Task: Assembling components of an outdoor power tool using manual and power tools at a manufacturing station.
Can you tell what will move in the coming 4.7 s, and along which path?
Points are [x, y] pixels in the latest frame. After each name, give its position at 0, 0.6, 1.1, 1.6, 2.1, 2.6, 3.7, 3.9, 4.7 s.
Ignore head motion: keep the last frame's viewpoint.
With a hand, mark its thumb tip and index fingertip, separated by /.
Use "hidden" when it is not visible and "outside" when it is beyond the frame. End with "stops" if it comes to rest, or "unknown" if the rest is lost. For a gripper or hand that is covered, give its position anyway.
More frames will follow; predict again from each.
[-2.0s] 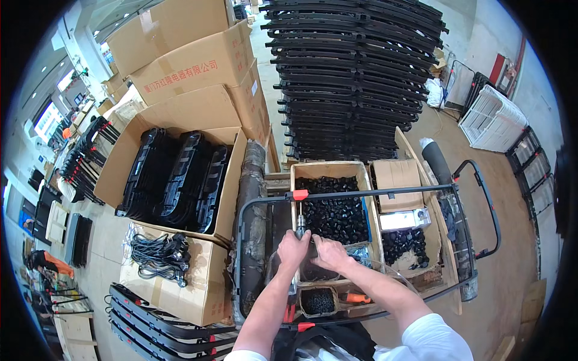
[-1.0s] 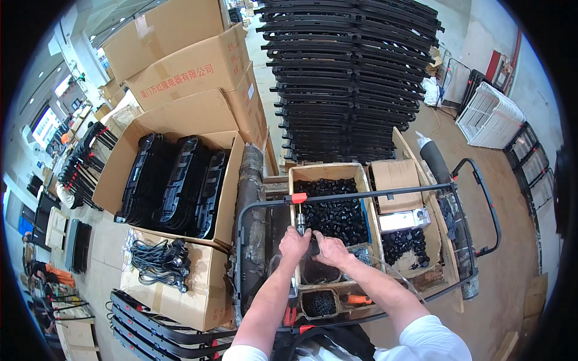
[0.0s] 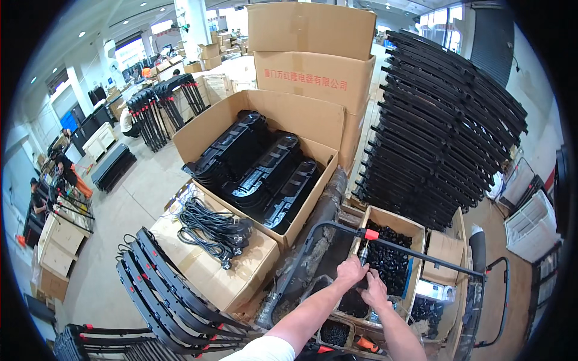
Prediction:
pneumatic drill with metal chuck: [362, 264] [363, 269] [332, 339] [300, 359] [306, 355] [310, 347] [304, 349] [303, 352] [306, 358]
left hand: [369, 266]/[353, 261] [369, 275]/[352, 273] [336, 357]/[324, 347] outside outside [310, 358]/[300, 357] [307, 357]/[297, 357] [308, 360]/[299, 360] outside
right hand: [359, 291]/[366, 276] [358, 301]/[366, 283] outside/[338, 360] outside outside outside outside outside outside

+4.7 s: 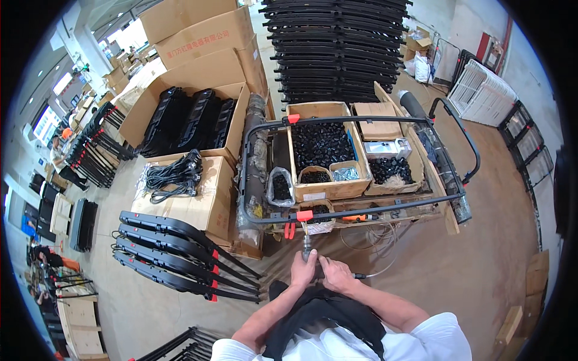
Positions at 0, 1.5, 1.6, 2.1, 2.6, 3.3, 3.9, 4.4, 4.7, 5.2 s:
pneumatic drill with metal chuck: [308, 256] [310, 254] [311, 255] [321, 277] [403, 232] [416, 216] stops
small black plastic end cap: hidden hidden hidden hidden hidden hidden hidden [429, 177] [444, 192] [448, 193]
left hand: [314, 252]/[307, 258] [315, 247]/[313, 253] [315, 248]/[313, 254] [325, 265]/[321, 272] [380, 206]/[378, 207] [367, 202]/[360, 198] [371, 197]/[369, 196] [409, 142]/[404, 147] [419, 114]/[413, 115] [419, 117]/[417, 117]
right hand: [320, 280]/[322, 258] [324, 275]/[320, 259] [325, 276]/[321, 260] [331, 291]/[330, 273] [406, 239]/[413, 229] [425, 223]/[425, 223] [392, 197]/[392, 198] [426, 174]/[426, 175] [441, 190]/[441, 191] [446, 193]/[446, 192]

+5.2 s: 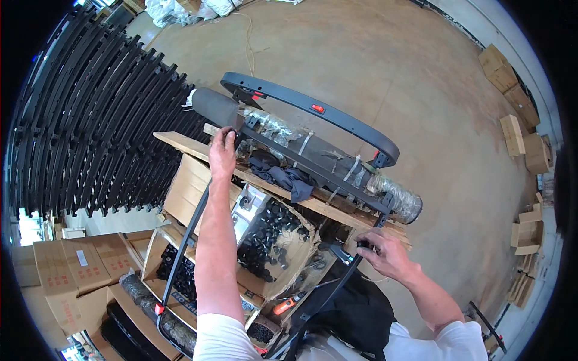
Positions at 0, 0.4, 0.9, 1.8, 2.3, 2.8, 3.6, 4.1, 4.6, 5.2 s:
small black plastic end cap: [363, 245] [376, 230] [393, 221] [391, 215] [397, 220] [389, 221] [388, 219] [390, 217] [388, 215] hidden
left hand: [231, 133]/[230, 128] [241, 134]/[240, 124] [231, 135]/[239, 124] [237, 133]/[238, 123] [240, 133]/[239, 124] [239, 133]/[239, 124] [237, 133]/[238, 125] [236, 133]/[236, 122] [248, 135]/[236, 117] [239, 133]/[209, 116]
right hand: [359, 253]/[359, 241] [374, 238]/[373, 226] [393, 229]/[393, 216] [384, 220]/[392, 210] [389, 227]/[404, 216] [383, 226]/[396, 211] [395, 233]/[399, 219] [402, 231]/[403, 217] [385, 213]/[401, 221] [384, 210]/[402, 218]

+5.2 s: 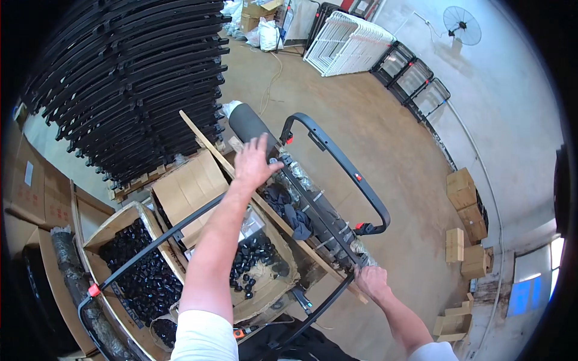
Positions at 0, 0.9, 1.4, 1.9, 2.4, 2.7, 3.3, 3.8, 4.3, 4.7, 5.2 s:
left hand: [272, 162]/[256, 134] [271, 161]/[270, 155] [163, 306]/[160, 300] unknown
right hand: [354, 268]/[364, 278] [353, 271]/[364, 271] [355, 262]/[363, 259] [352, 274]/[356, 265] [273, 334]/[287, 322] outside/[236, 351] outside [143, 333]/[147, 349] [155, 343]/[159, 358] [167, 298]/[166, 310] outside

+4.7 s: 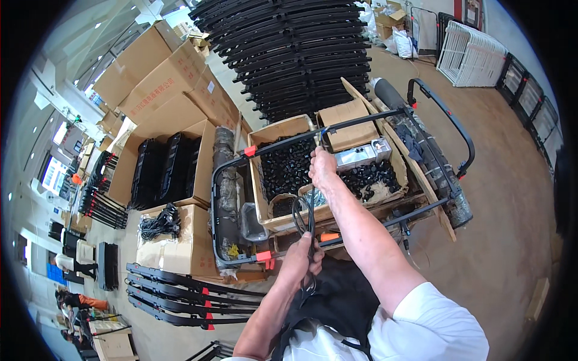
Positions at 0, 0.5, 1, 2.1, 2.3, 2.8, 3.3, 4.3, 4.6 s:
black power cord with colored wire ends: [307, 235] [289, 243] [269, 279] [280, 268] [273, 273] [276, 277] [263, 281] stops
left hand: [307, 233]/[316, 246] [293, 276]/[295, 266] [197, 272]/[192, 252] [239, 279]/[240, 277] [234, 282]/[235, 268] [244, 281]/[244, 269] [237, 277]/[241, 269] [251, 267]/[258, 268] [247, 268]/[254, 267]
right hand: [317, 147]/[312, 154] [285, 144]/[280, 164] [259, 273]/[274, 289] [287, 271]/[292, 272] [287, 278]/[292, 276] [287, 282]/[290, 282] [272, 283]/[281, 288] [272, 286]/[277, 294] [270, 284]/[275, 292]

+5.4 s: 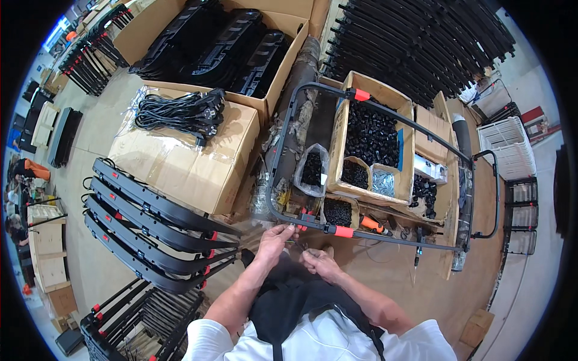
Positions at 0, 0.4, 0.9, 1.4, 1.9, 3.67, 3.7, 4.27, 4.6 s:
black power cord with colored wire ends: [300, 246] [298, 247] [292, 238] [290, 241] [287, 231] [286, 215] [287, 215] [294, 213] [289, 214]
left hand: [293, 227]/[297, 230] [291, 227]/[294, 229] [293, 260]/[290, 251] [283, 258]/[287, 263] [285, 249]/[289, 249] [289, 227]/[291, 229] stops
right hand: [304, 252]/[301, 261] [302, 250]/[299, 259] [293, 238]/[286, 240] [298, 210]/[305, 214] [317, 166]/[310, 174] [303, 165]/[305, 167] [308, 162]/[309, 163] [306, 175]/[308, 177] [307, 174]/[309, 175]

